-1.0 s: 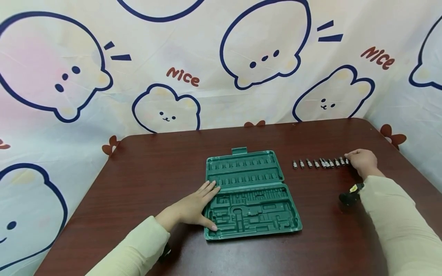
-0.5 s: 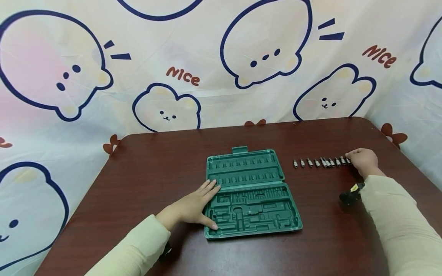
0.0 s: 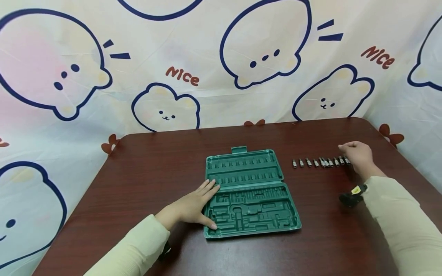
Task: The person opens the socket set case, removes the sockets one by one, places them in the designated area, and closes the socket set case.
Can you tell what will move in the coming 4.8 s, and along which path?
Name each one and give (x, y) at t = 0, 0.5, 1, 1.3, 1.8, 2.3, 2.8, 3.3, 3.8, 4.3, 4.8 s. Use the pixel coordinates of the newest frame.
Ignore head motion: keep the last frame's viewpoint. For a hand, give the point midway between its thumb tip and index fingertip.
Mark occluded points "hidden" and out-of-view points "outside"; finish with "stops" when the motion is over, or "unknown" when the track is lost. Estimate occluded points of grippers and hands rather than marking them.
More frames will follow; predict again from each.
green plastic socket set case: (250, 192) (250, 192) (250, 192) (250, 192) (250, 189) (249, 188) (248, 189) (250, 197) (252, 204) (248, 206) (249, 207)
right hand: (335, 146) (289, 142) (267, 149) (266, 150) (265, 149) (269, 147) (271, 149) (278, 167) (283, 187) (278, 215) (277, 216)

